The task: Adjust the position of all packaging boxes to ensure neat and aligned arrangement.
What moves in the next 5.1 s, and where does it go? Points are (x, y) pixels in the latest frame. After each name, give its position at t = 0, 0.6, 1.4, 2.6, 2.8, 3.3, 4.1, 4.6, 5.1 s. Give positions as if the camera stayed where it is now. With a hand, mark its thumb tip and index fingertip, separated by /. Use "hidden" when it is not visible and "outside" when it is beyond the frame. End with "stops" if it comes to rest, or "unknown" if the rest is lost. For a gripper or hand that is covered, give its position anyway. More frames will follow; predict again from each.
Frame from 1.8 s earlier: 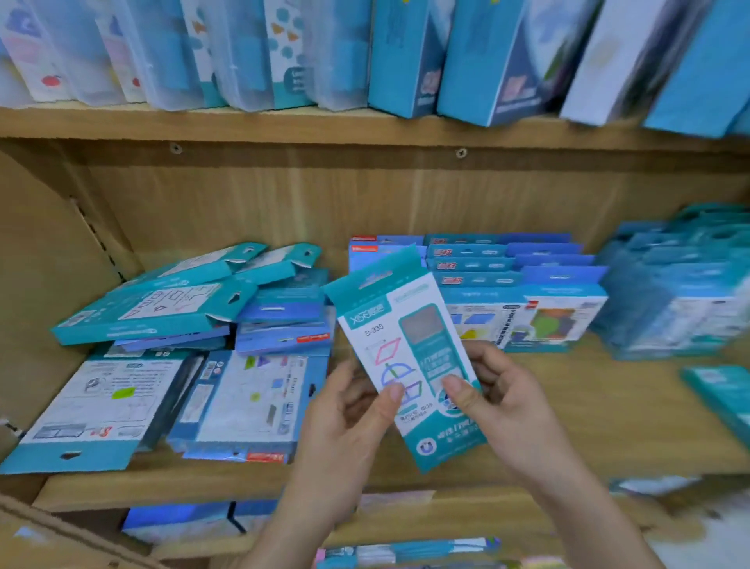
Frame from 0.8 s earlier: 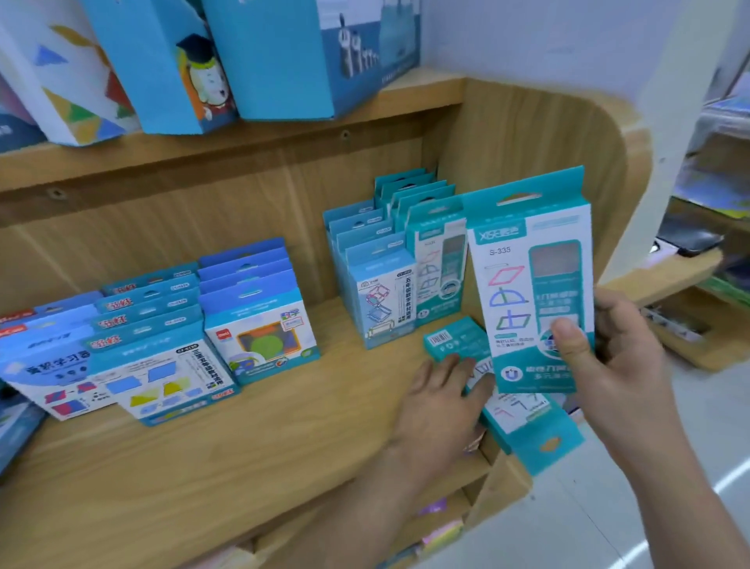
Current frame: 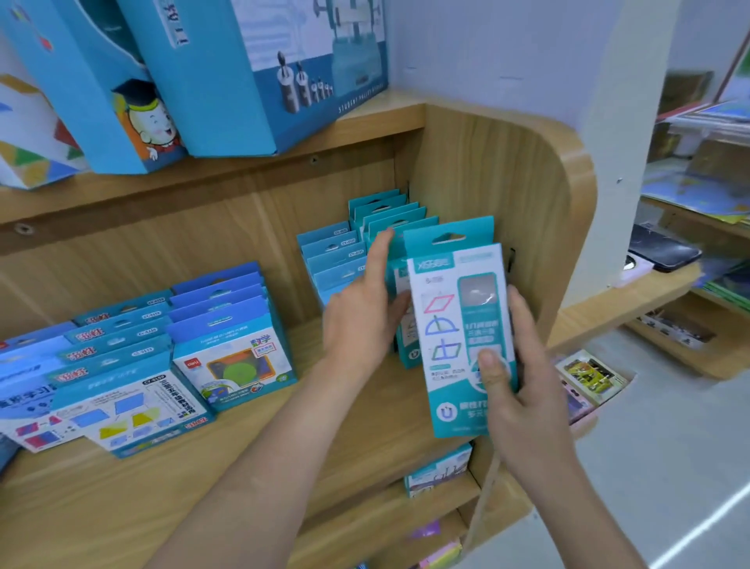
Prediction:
teal and white geometry box: (459, 331) (422, 303) (425, 300) hidden hidden hidden hidden (398, 310) (398, 310)
teal and white geometry box: outside outside outside outside outside outside outside outside (53, 501)
left hand: (399, 287)/(384, 222) (405, 279)/(384, 242) (410, 308)/(413, 237) outside outside outside unknown
right hand: (481, 347)/(504, 288) (435, 346)/(457, 289) (423, 326)/(435, 263) (87, 416)/(55, 384) outside outside outside outside outside/(0, 455)

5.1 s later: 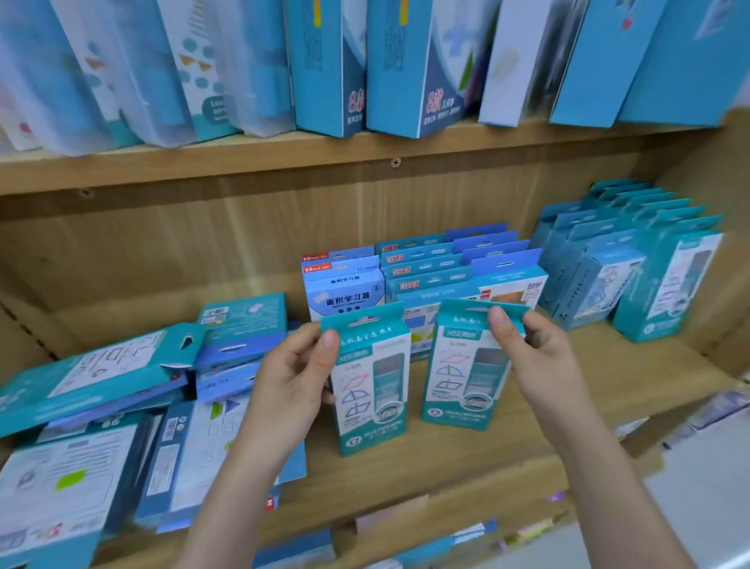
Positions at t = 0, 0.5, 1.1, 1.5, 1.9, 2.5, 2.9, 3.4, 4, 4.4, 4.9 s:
teal and white geometry box: (370, 380) (374, 385) (542, 370) (676, 343) (688, 320) (674, 301) (679, 292) (700, 299) (687, 301) (717, 295) (697, 300)
teal and white geometry box: (469, 366) (471, 360) (678, 313) (720, 296) (737, 252) hidden hidden hidden hidden hidden hidden
left hand: (346, 324)/(354, 335) (366, 381)/(362, 350) (557, 363)/(546, 330) (701, 326)/(699, 306) (713, 294)/(706, 276) (698, 329)/(658, 272) (691, 311)/(654, 264) (725, 297)/(693, 252) (721, 291)/(668, 269) (709, 303)/(679, 274) (530, 362)/(557, 340)
right hand: (492, 310)/(478, 318) (491, 300)/(469, 327) (722, 244)/(697, 265) (740, 230)/(725, 245) outside (728, 292)/(719, 236) (729, 259)/(730, 208) outside/(749, 214) (730, 248)/(717, 220) outside (613, 326)/(621, 308)

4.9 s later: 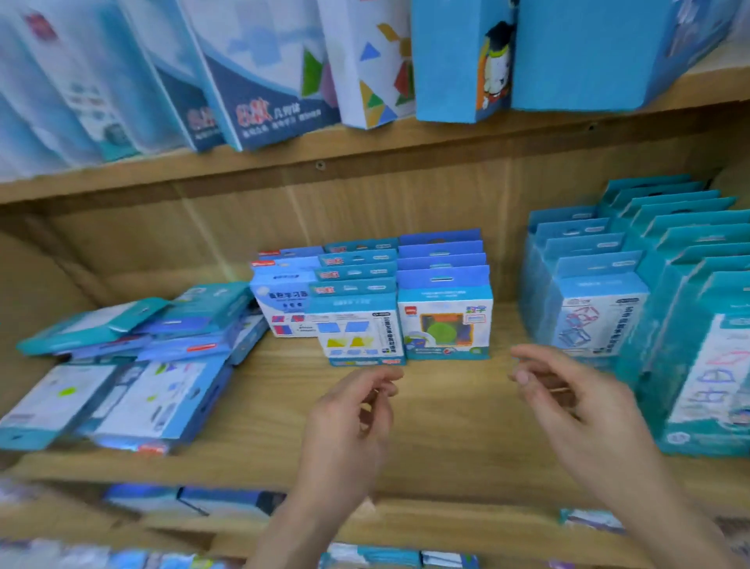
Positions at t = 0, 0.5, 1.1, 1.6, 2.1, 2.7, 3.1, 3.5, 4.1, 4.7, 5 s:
teal and white geometry box: (94, 325) (94, 325) (82, 304) outside outside (22, 311) (89, 292) (139, 299) (127, 326) (509, 370) outside
blue and white area-learning box: (111, 347) (111, 347) (107, 323) outside (46, 309) (227, 339) (289, 393) (233, 392) (282, 401) (675, 564) outside
left hand: (384, 396)/(410, 379) (117, 370)/(135, 361) (76, 320)/(81, 290) outside outside outside/(35, 260) (55, 252)/(99, 240) (115, 252)/(153, 239) (167, 286)/(108, 191) (524, 337)/(543, 244) (749, 357)/outside
right hand: (512, 378)/(502, 359) (255, 376)/(235, 351) (153, 335)/(155, 301) (72, 327)/(83, 261) (49, 332)/(57, 292) (244, 356)/(252, 331) (286, 419)/(313, 378) (228, 385)/(287, 324) (342, 402)/(325, 356) outside/(744, 511) outside

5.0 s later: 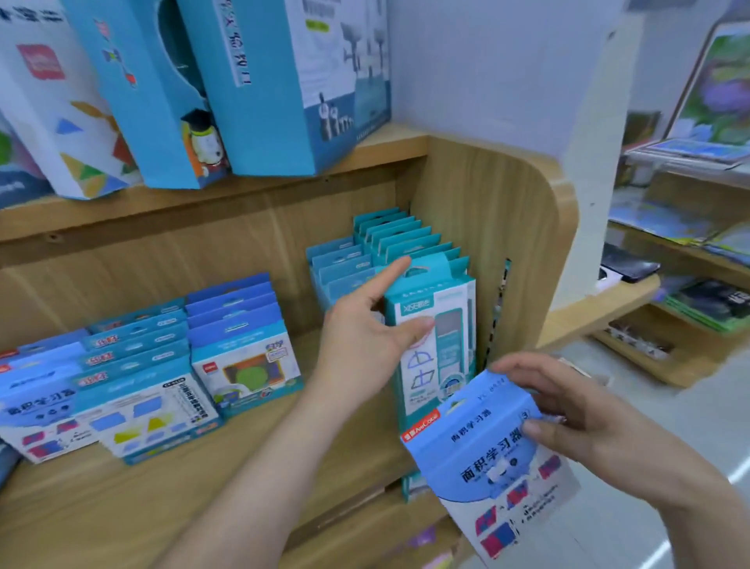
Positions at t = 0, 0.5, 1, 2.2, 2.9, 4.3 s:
teal and white geometry box: (431, 346) (447, 325) (449, 316) (456, 343) stops
blue and white area-learning box: (492, 467) (482, 422) (480, 410) (288, 426) (65, 476) outside
left hand: (427, 324)/(410, 255) (457, 356)/(455, 280) (433, 327)/(454, 271) (261, 476)/(245, 443) outside outside
right hand: (518, 415)/(494, 371) (493, 386)/(477, 315) (496, 374)/(483, 317) (311, 416)/(306, 393) (26, 491)/outside outside

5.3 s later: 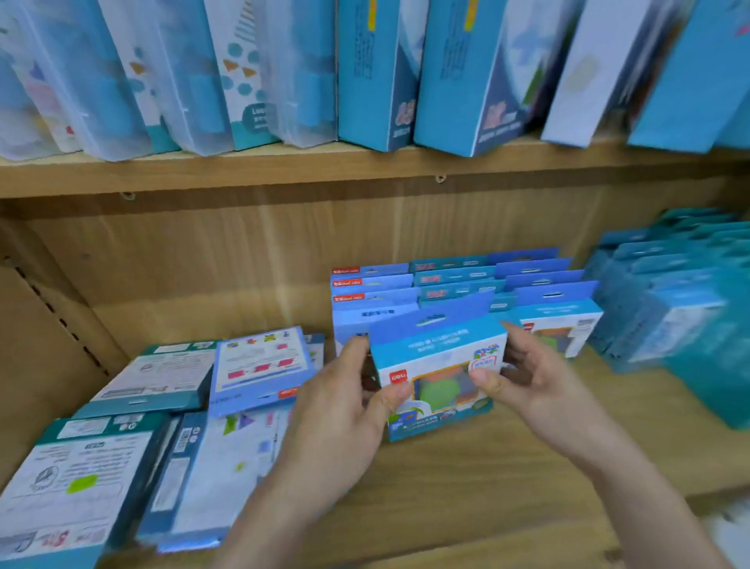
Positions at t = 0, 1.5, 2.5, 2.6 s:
blue box with green circle picture: (441, 368) (551, 347) stops
left hand: (407, 384)/(392, 350) (536, 377)/(528, 323) (479, 352)/(451, 313) (477, 351)/(450, 316)
right hand: (467, 370)/(462, 330) (604, 313)/(577, 311) (600, 314)/(573, 321) (596, 318)/(573, 316)

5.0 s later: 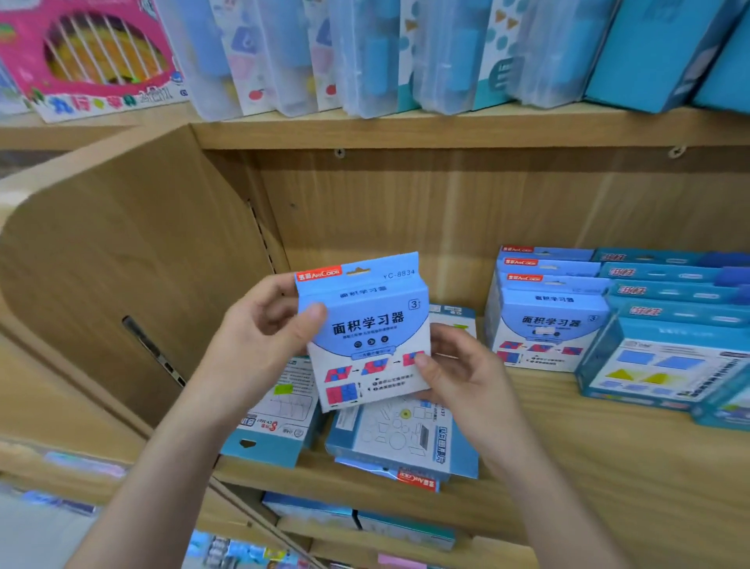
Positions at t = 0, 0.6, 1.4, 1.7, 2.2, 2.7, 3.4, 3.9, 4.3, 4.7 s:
blue and white area-learning box: (367, 332) (306, 334) (298, 335) (296, 336) (393, 287) (542, 295) (565, 336) (575, 335) (575, 335) hidden
light blue box with colorful shapes: (452, 323) (430, 331) (440, 321) (442, 344) (562, 414) (661, 446) (614, 430) (601, 423) (599, 424) (541, 313)
left hand: (323, 305)/(329, 294) (280, 325)/(271, 301) (275, 330)/(263, 301) (280, 334)/(260, 297) (360, 289)/(352, 262) (504, 283)/(493, 264) (526, 341)/(510, 302) (525, 341)/(511, 283) (613, 427)/(618, 362) (538, 339)/(532, 301)
right hand: (412, 357)/(410, 332) (402, 362)/(412, 326) (454, 259)/(431, 257) (422, 304)/(449, 243) (585, 380)/(596, 343) outside/(715, 400) (682, 424)/(673, 384) (684, 396)/(693, 377) (709, 400)/(696, 410) outside/(712, 332)

